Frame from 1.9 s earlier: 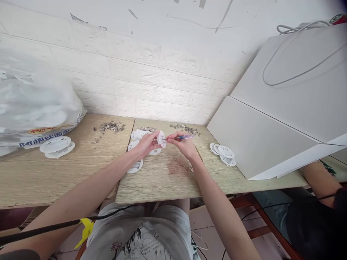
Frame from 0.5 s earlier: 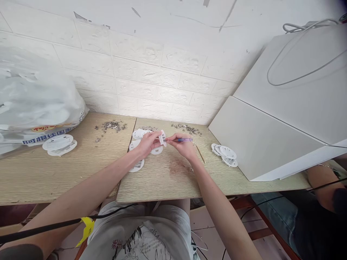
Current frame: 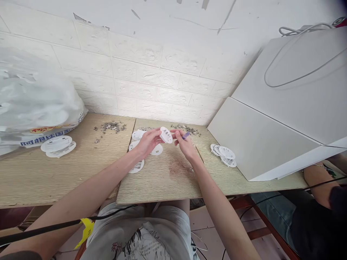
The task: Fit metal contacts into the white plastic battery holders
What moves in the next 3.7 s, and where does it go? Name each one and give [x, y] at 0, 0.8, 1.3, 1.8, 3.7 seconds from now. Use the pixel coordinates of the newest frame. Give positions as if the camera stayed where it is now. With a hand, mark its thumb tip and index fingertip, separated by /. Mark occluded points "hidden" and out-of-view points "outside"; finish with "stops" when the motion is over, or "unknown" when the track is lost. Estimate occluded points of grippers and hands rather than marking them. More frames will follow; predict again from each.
purple-handled screwdriver: [184, 136] [176, 149] [175, 150] [175, 146] [171, 145]
round white battery holder: [166, 135] [165, 137] [167, 137] [164, 138] [168, 150]
left hand: [163, 132]/[166, 132] [165, 139]/[164, 140] [163, 139]/[164, 141] [164, 138]/[164, 138] [168, 150]/[165, 149]
right hand: [175, 130]/[170, 133] [169, 138]/[167, 139] [168, 139]/[166, 136] [165, 138]/[164, 137] [174, 149]/[172, 151]

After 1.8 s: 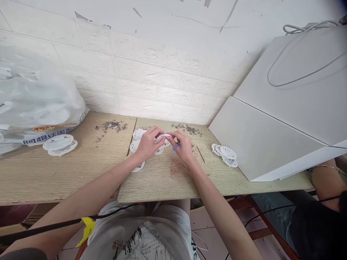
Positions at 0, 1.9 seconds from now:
round white battery holder: [165, 137] [169, 150]
left hand: [165, 138]/[166, 137] [169, 150]/[166, 148]
right hand: [166, 137]/[165, 136] [176, 149]/[173, 150]

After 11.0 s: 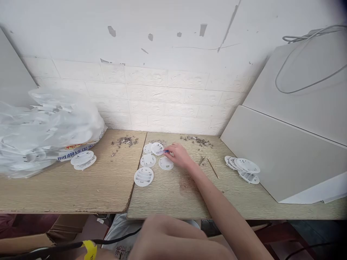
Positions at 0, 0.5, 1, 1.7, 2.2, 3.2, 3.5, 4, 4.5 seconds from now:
purple-handled screwdriver: [168, 152] [168, 148] [167, 149] [172, 145] [175, 148] [196, 138] [198, 146] [183, 140] [170, 142]
right hand: [164, 153]/[163, 152] [169, 149]/[167, 149] [166, 150]/[164, 149] [176, 147]/[172, 146] [179, 149]/[173, 148] [193, 139]/[193, 141] [199, 150]/[199, 150] [180, 142]/[180, 144] [167, 146]/[167, 144]

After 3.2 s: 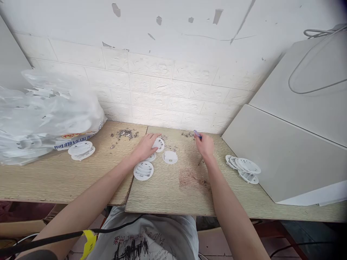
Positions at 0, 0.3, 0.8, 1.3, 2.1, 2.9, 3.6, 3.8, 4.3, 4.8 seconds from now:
purple-handled screwdriver: [198, 135] [200, 143] [186, 136] [172, 137] [179, 146] [177, 147] [177, 148] [181, 146] [187, 141] [183, 141]
round white battery holder: [158, 144] [158, 146] [160, 141] [161, 142] [157, 142] [158, 142] [158, 142] [161, 141] [165, 147] [165, 148]
left hand: [156, 147]/[161, 135] [155, 145]/[160, 131] [161, 141]/[161, 137] [163, 144]/[161, 140] [160, 138]/[160, 140] [162, 139]/[159, 138] [163, 138]/[161, 137] [165, 138]/[163, 137] [170, 150]/[170, 145] [171, 150]/[168, 147]
right hand: [196, 135]/[195, 138] [200, 147]/[200, 148] [182, 138]/[182, 140] [169, 141]/[168, 139] [162, 146]/[162, 144] [163, 147]/[162, 145] [162, 148]/[162, 147] [165, 146]/[166, 144] [172, 143]/[171, 143] [170, 145]/[169, 144]

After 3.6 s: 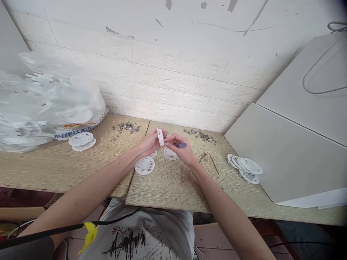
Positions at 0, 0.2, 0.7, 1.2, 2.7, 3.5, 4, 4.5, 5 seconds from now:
purple-handled screwdriver: [180, 144] [184, 143] [191, 138] [187, 137] [178, 136] [175, 141] [175, 141] [177, 137] [178, 137]
round white battery holder: [160, 137] [163, 136] [168, 142] [167, 144] [165, 140] [164, 140] [166, 141] [165, 142] [166, 144]
left hand: [166, 133]/[163, 132] [168, 134]/[166, 132] [173, 145]/[172, 141] [174, 146]/[170, 143] [171, 142]/[170, 135] [167, 138]/[165, 135] [171, 138]/[170, 137] stops
right hand: [164, 144]/[165, 143] [167, 141]/[169, 139] [175, 138]/[174, 138] [173, 140]/[172, 140] [172, 136]/[170, 135] [175, 139]/[169, 136] [174, 140]/[172, 139] [169, 137]/[170, 138] [169, 137]/[169, 138]

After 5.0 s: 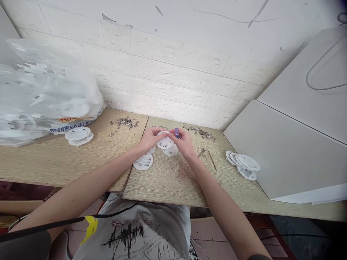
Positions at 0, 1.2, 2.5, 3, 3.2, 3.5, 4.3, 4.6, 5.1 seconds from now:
purple-handled screwdriver: [177, 133] [171, 135] [188, 126] [187, 126] [186, 127] [184, 134] [185, 135] [185, 135] [182, 136]
round white battery holder: [165, 140] [164, 142] [167, 130] [168, 133] [167, 132] [165, 129] stops
left hand: [171, 133]/[170, 132] [166, 137]/[167, 136] [166, 125]/[167, 126] [169, 128]/[172, 128] [168, 127]/[170, 127] [165, 123]/[166, 125] [163, 122]/[165, 125] [163, 122]/[165, 125] [165, 124]/[166, 125]
right hand: [167, 133]/[168, 134] [166, 136]/[167, 135] [191, 120]/[182, 124] [188, 122]/[179, 123] [182, 124]/[176, 127] [172, 129]/[171, 131] [171, 132]/[171, 130] [171, 131]/[171, 130] [170, 134]/[168, 132]

